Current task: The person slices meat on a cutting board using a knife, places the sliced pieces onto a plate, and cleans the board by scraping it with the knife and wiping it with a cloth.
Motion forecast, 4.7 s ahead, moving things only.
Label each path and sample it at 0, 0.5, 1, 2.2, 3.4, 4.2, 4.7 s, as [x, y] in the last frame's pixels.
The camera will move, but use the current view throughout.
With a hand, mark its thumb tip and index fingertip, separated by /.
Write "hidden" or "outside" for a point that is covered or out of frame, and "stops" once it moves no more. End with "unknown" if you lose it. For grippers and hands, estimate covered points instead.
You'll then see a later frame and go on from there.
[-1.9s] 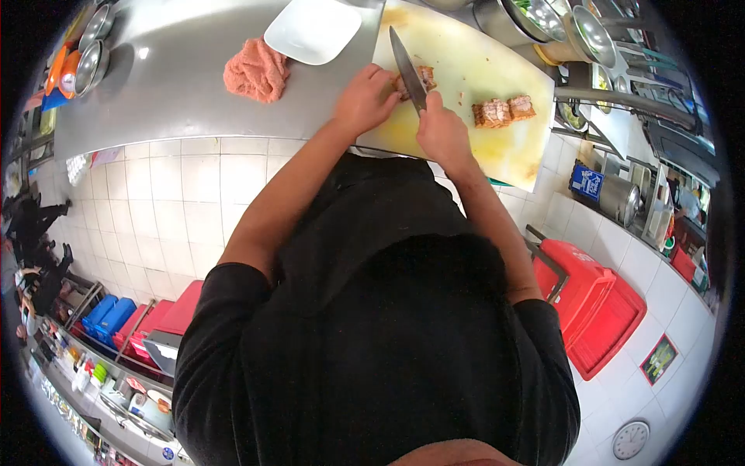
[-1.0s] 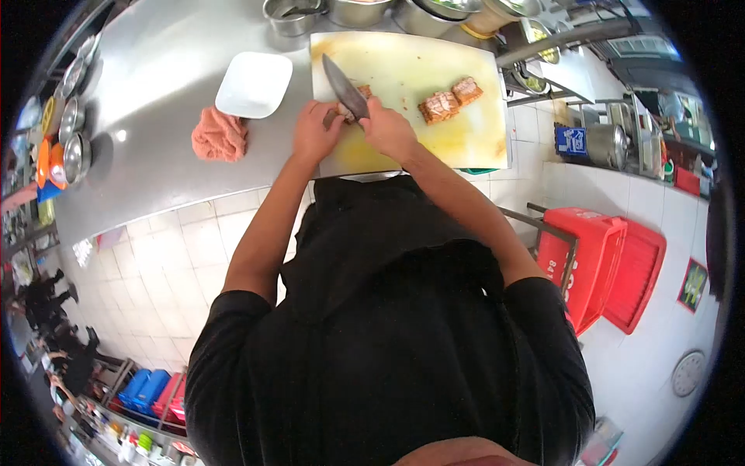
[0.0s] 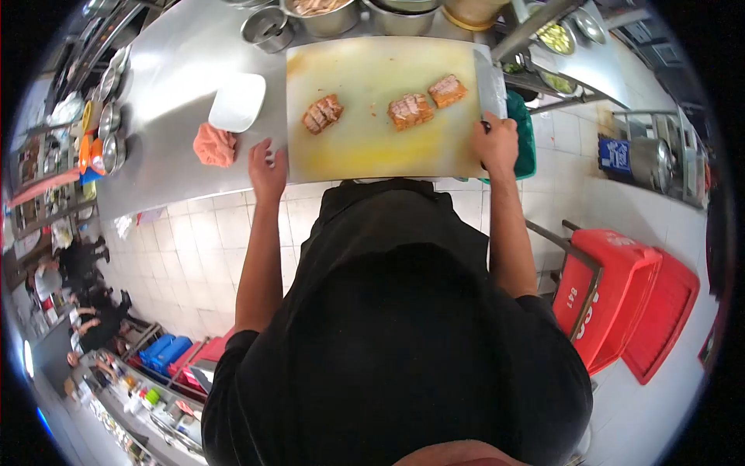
sliced portion of fried meat: [322, 113] [321, 114] [334, 143] [334, 145] [409, 106] [410, 99] [446, 82]
left hand: [281, 150]/[272, 139] [309, 123]/[300, 114] [325, 155]/[322, 143] [310, 159]/[310, 140] [388, 111]/[418, 86] [400, 107]/[425, 80] [433, 86]/[452, 61]
right hand: [480, 125]/[489, 114] [333, 99]/[328, 93] [351, 148]/[343, 139] [331, 160]/[332, 137] [399, 130]/[441, 99] [402, 113]/[432, 83] [435, 100]/[473, 67]

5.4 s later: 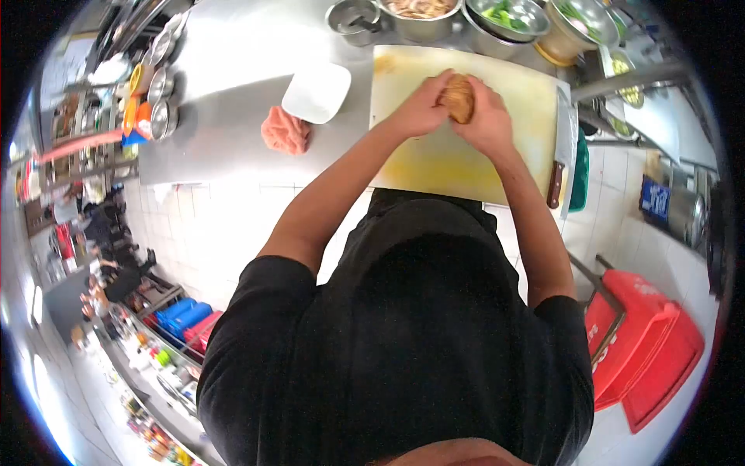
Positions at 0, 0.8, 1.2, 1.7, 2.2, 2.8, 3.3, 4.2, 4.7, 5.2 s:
large knife with brown handle: [563, 142] [563, 142] [563, 142] [563, 142] [564, 147] [404, 178] [476, 147] [438, 150] [530, 150] [616, 187]
sliced portion of fried meat: [458, 99] [314, 94] [312, 94] [320, 91] stops
left hand: [447, 108]/[452, 73] [316, 110]/[291, 89] [315, 111]/[289, 90] [325, 113]/[308, 87] [299, 127]/[280, 112] [297, 134]/[282, 118] stops
right hand: [455, 115]/[470, 75] [332, 100]/[297, 81] [325, 101]/[300, 82] [411, 101]/[412, 68] [549, 188]/[563, 181] [431, 225]/[430, 198] [469, 198]/[485, 178] [442, 207]/[453, 185] [515, 192]/[533, 178] [601, 201]/[595, 202]

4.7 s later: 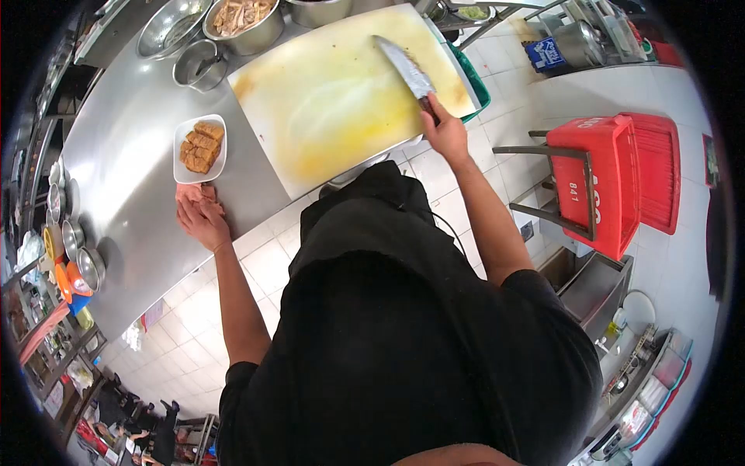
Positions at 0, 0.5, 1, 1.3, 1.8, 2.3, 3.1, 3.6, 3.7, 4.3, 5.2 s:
large knife with brown handle: [410, 73] [505, 54] [494, 76] [494, 74] [308, 105] [391, 60] [411, 72] [290, 166] [291, 157] [470, 75] [293, 174]
left hand: [204, 199]/[184, 193] [203, 198]/[181, 195] [204, 199]/[181, 194] [204, 199]/[183, 194] [202, 199]/[182, 194] [202, 202]/[182, 195] [219, 202]/[197, 198] [235, 199]/[212, 195] stops
right hand: [422, 114]/[428, 93] [499, 72]/[494, 78] [472, 88]/[460, 97] [472, 85]/[460, 93] [343, 152]/[340, 124] [396, 105]/[404, 86] [421, 113]/[425, 91] [345, 191]/[326, 171] [339, 186]/[324, 165] [469, 101]/[476, 90] [343, 191]/[326, 173]

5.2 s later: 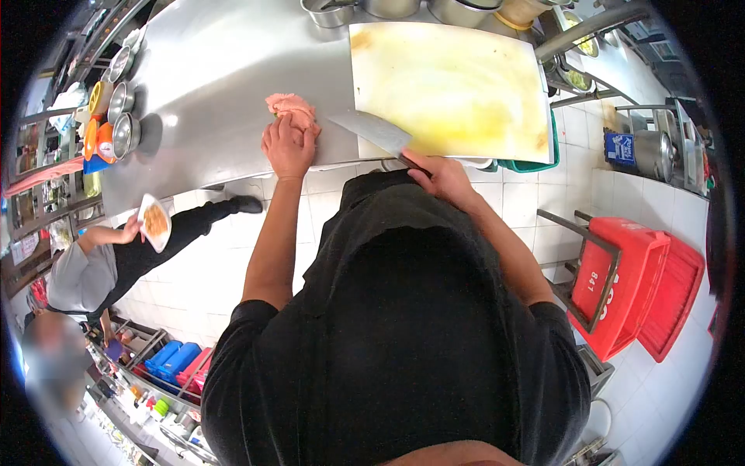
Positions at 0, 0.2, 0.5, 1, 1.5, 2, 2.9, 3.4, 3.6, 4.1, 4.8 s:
large knife with brown handle: [378, 133] [416, 93] [395, 107] [404, 82] [556, 111] [568, 129] [499, 100] [499, 100] [500, 99] [505, 113] [495, 123]
pink cloth: [292, 113] [292, 113] [292, 113] [292, 113] [292, 113] [292, 113] [446, 128] [606, 112] [566, 96] [594, 181] [578, 131]
left hand: [310, 130]/[289, 115] [310, 130]/[289, 115] [311, 129]/[290, 113] [311, 130]/[289, 114] [310, 130]/[289, 113] [319, 123]/[303, 104] [407, 117]/[412, 108] [509, 151]/[502, 123] [511, 152]/[499, 121] [499, 157]/[501, 130] [490, 161]/[490, 137]
right hand: [414, 171]/[407, 147] [434, 139]/[434, 118] [420, 152]/[414, 130] [422, 126]/[423, 106] [547, 131]/[555, 127] [556, 144]/[556, 142] [462, 134]/[466, 99] [582, 75]/[574, 77] [541, 72]/[538, 68] [562, 164]/[568, 157] [532, 127]/[524, 114]

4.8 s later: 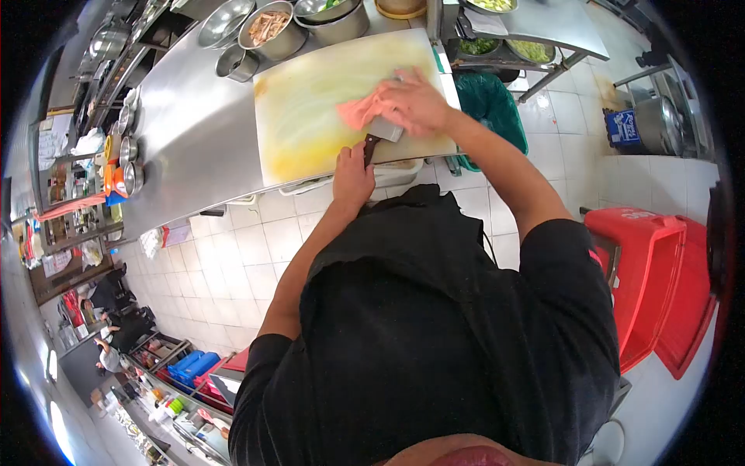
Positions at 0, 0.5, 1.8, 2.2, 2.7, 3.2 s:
large knife with brown handle: [384, 126] [356, 138] [345, 108] [361, 94] [370, 120] [370, 120]
pink cloth: [375, 107] [379, 81] [477, 147] [479, 126] [432, 167] [206, 153]
left hand: [370, 167]/[362, 143] [346, 182]/[350, 172] [342, 159]/[330, 140] [363, 147]/[352, 122] [301, 211]/[285, 201] [294, 287]/[290, 286]
right hand: [390, 119]/[374, 110] [374, 84]/[365, 80] [475, 148]/[475, 138] [468, 129]/[467, 121] [437, 169]/[430, 154] [208, 132]/[210, 125]

